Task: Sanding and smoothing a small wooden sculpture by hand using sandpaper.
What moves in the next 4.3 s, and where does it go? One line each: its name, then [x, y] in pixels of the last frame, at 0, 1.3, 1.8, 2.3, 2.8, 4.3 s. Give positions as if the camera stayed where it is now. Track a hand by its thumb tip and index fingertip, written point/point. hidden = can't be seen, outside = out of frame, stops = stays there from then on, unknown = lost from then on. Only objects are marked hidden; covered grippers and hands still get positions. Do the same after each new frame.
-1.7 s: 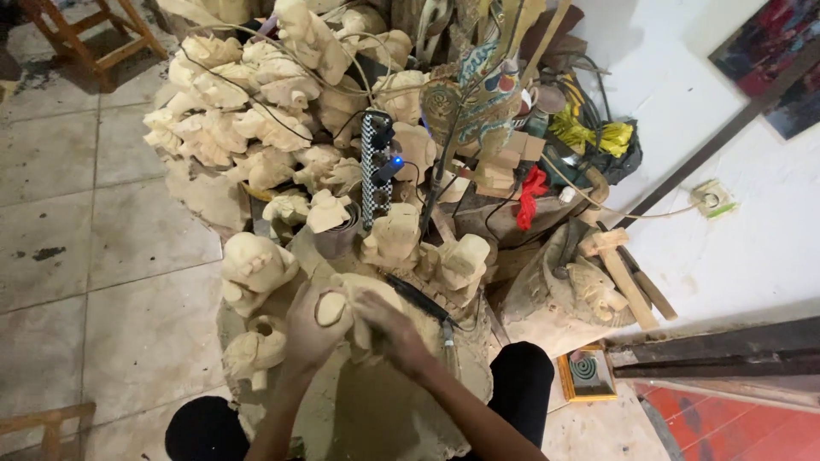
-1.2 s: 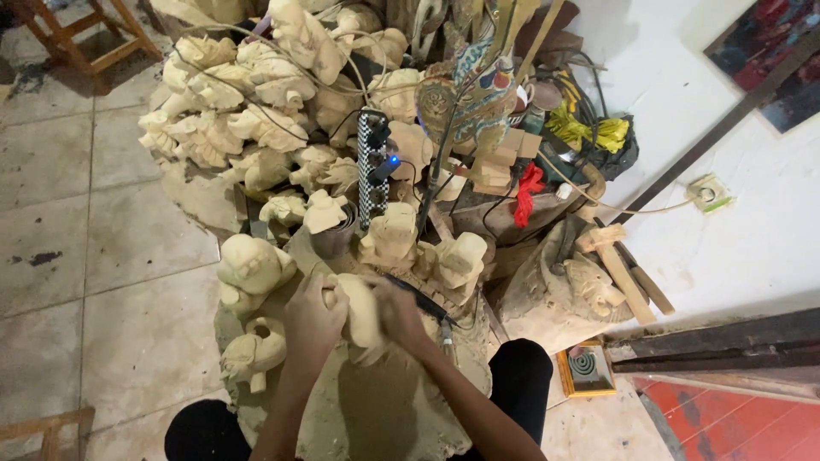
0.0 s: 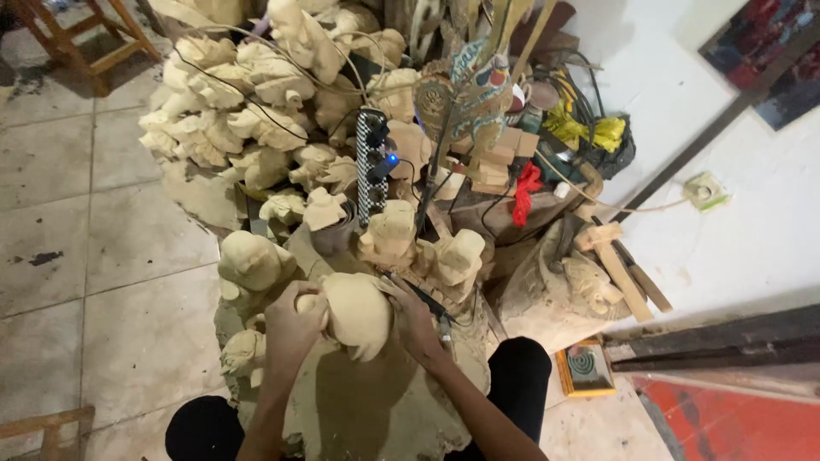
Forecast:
small pale wooden figure sculpture: [351, 312] [354, 288] stops
left hand: [324, 298]/[318, 290] [335, 289]/[322, 268] [330, 295]/[320, 269] [329, 295]/[319, 272] [328, 295]/[319, 268] [335, 294]/[328, 272]
right hand: [402, 288]/[396, 275] [363, 299]/[337, 295] [369, 316]/[361, 297] [380, 282]/[370, 276] [372, 284]/[363, 297] [365, 288]/[352, 277]

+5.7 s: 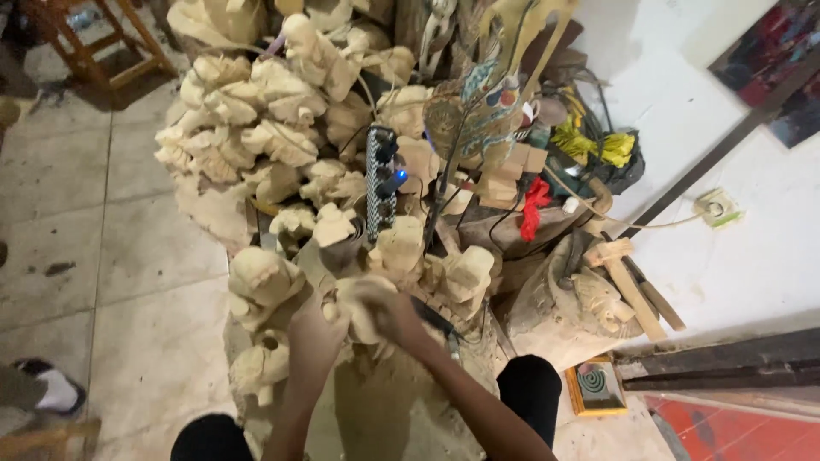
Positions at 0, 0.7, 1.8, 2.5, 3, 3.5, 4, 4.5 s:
small pale wooden figure sculpture: [361, 309] [363, 310] [365, 326] [369, 327] [370, 336] [377, 334] [369, 325] [374, 324]
left hand: [342, 312]/[332, 294] [339, 309]/[333, 286] [345, 354]/[315, 332] [368, 324]/[377, 297] [353, 305]/[369, 289] [356, 307]/[376, 297] [342, 309]/[355, 290] [344, 319]/[350, 292]
right hand: [352, 301]/[342, 299] [399, 309]/[385, 305] [379, 337]/[389, 291] [383, 358]/[384, 303] [385, 366]/[374, 290] [368, 403]/[387, 308] [374, 343]/[372, 299] [391, 324]/[380, 275]

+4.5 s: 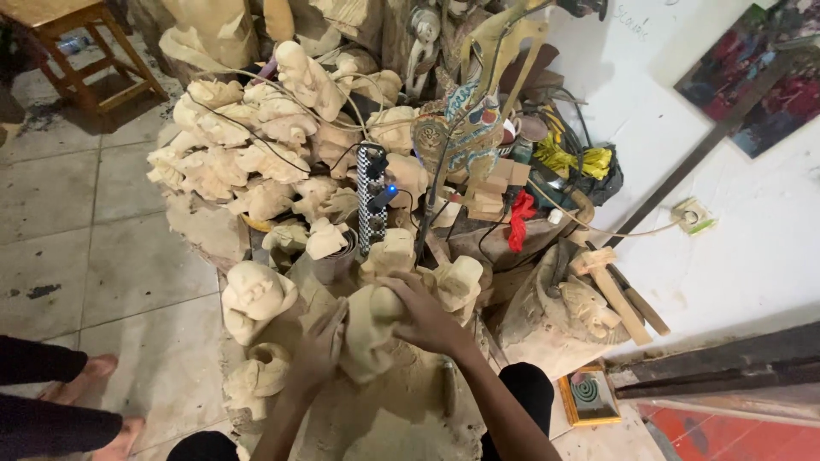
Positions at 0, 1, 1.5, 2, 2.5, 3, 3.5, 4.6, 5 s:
small pale wooden figure sculpture: [369, 330] [363, 314] [369, 312] [373, 311] [374, 312] [374, 312] [375, 312] [367, 316] [361, 311]
small piece of sandpaper: hidden hidden hidden hidden hidden hidden hidden [350, 305] [360, 320]
left hand: [340, 327]/[346, 301] [378, 326]/[370, 302] [355, 312]/[357, 294] [367, 307]/[361, 275] [381, 332]/[364, 284] [379, 274]/[374, 300] [369, 282]/[377, 288] [368, 352]/[349, 302] [335, 328]/[346, 310]
right hand: [387, 330]/[375, 282] [387, 298]/[387, 283] [389, 294]/[392, 285] stops

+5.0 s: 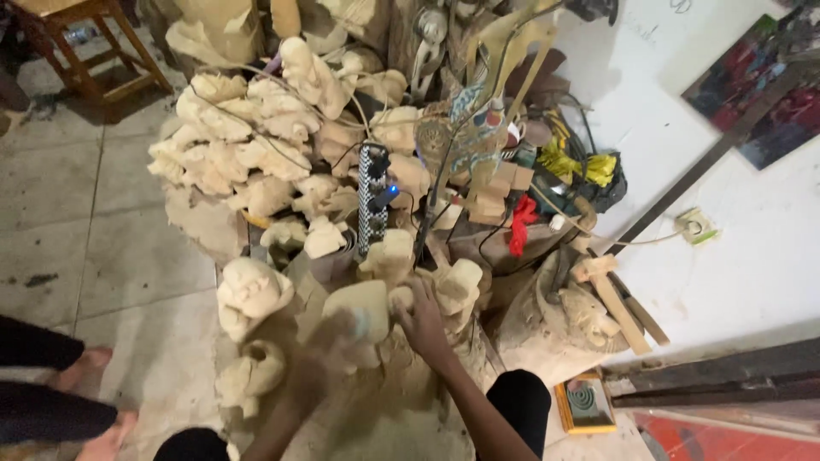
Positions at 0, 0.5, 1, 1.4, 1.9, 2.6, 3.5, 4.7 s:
small piece of sandpaper: [357, 324] [370, 332] [360, 309] [355, 287] [355, 287] [355, 286] hidden hidden
left hand: [332, 332]/[343, 313] [353, 352]/[368, 328] [337, 328]/[358, 309] [341, 308]/[350, 287] [347, 309]/[360, 284] [351, 295]/[361, 299] [364, 334]/[378, 302] [360, 323]/[365, 294]

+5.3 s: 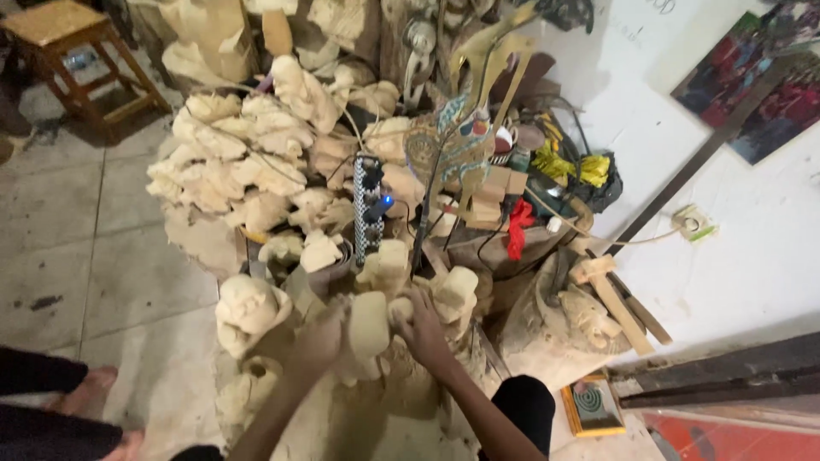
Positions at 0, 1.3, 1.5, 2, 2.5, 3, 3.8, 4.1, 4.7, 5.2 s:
small pale wooden figure sculpture: [366, 330] [372, 338] [376, 340] [370, 348] [357, 338] [365, 337] [369, 347] [367, 343] stops
small piece of sandpaper: hidden [357, 324] [357, 327] [367, 323] [374, 316] [377, 313] [380, 308] [387, 299] [380, 288] [378, 303]
left hand: [347, 317]/[353, 299] [349, 343]/[360, 311] [377, 368]/[362, 317] [387, 379]/[351, 327] [332, 359]/[319, 289] [382, 364]/[347, 290] [388, 364]/[370, 290] [381, 365]/[353, 292] [394, 373]/[354, 299] [386, 371]/[345, 299]
right hand: [393, 311]/[394, 299] [412, 332]/[411, 321] [409, 340]/[411, 330] [373, 349]/[364, 315] [373, 334]/[366, 323] [381, 331]/[370, 325] [385, 326]/[371, 314] [392, 317]/[378, 305] [377, 300]/[371, 317] [382, 331]/[368, 316]

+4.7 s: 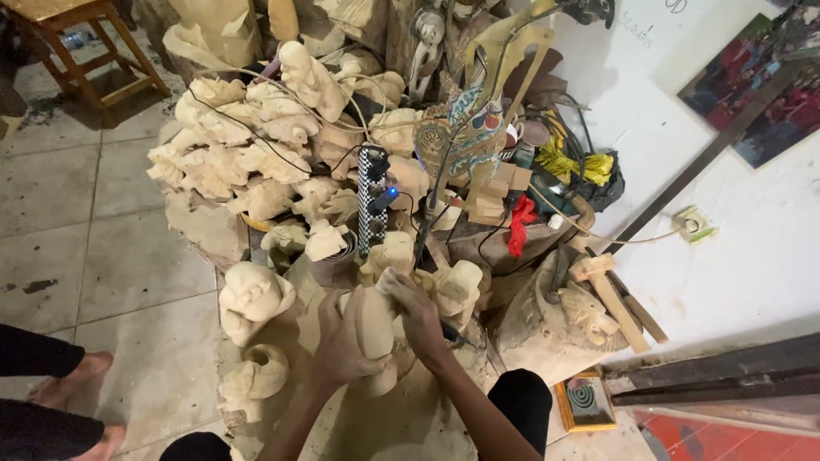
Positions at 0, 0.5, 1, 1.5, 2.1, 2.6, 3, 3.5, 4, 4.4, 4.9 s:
small piece of sandpaper: [388, 278] [385, 294] [376, 306] [385, 290] [387, 290] [383, 296] [379, 300] [374, 306] [372, 310] [384, 285] [384, 283]
left hand: [398, 363]/[360, 289] [389, 361]/[350, 288] [386, 348]/[344, 283] [386, 351]/[352, 289] [353, 352]/[337, 293] [357, 364]/[349, 297] [380, 360]/[364, 297] [379, 346]/[370, 291] [377, 352]/[365, 296] [371, 346]/[355, 292] [370, 345]/[353, 290]
right hand: [385, 290]/[379, 307] [388, 322]/[374, 306] [385, 327]/[371, 313] [395, 312]/[379, 297] [393, 306]/[380, 297] [402, 310]/[395, 295] [371, 338]/[368, 323] [365, 343]/[356, 325] [364, 344]/[361, 324] [387, 308]/[380, 293] [385, 305]/[374, 296]

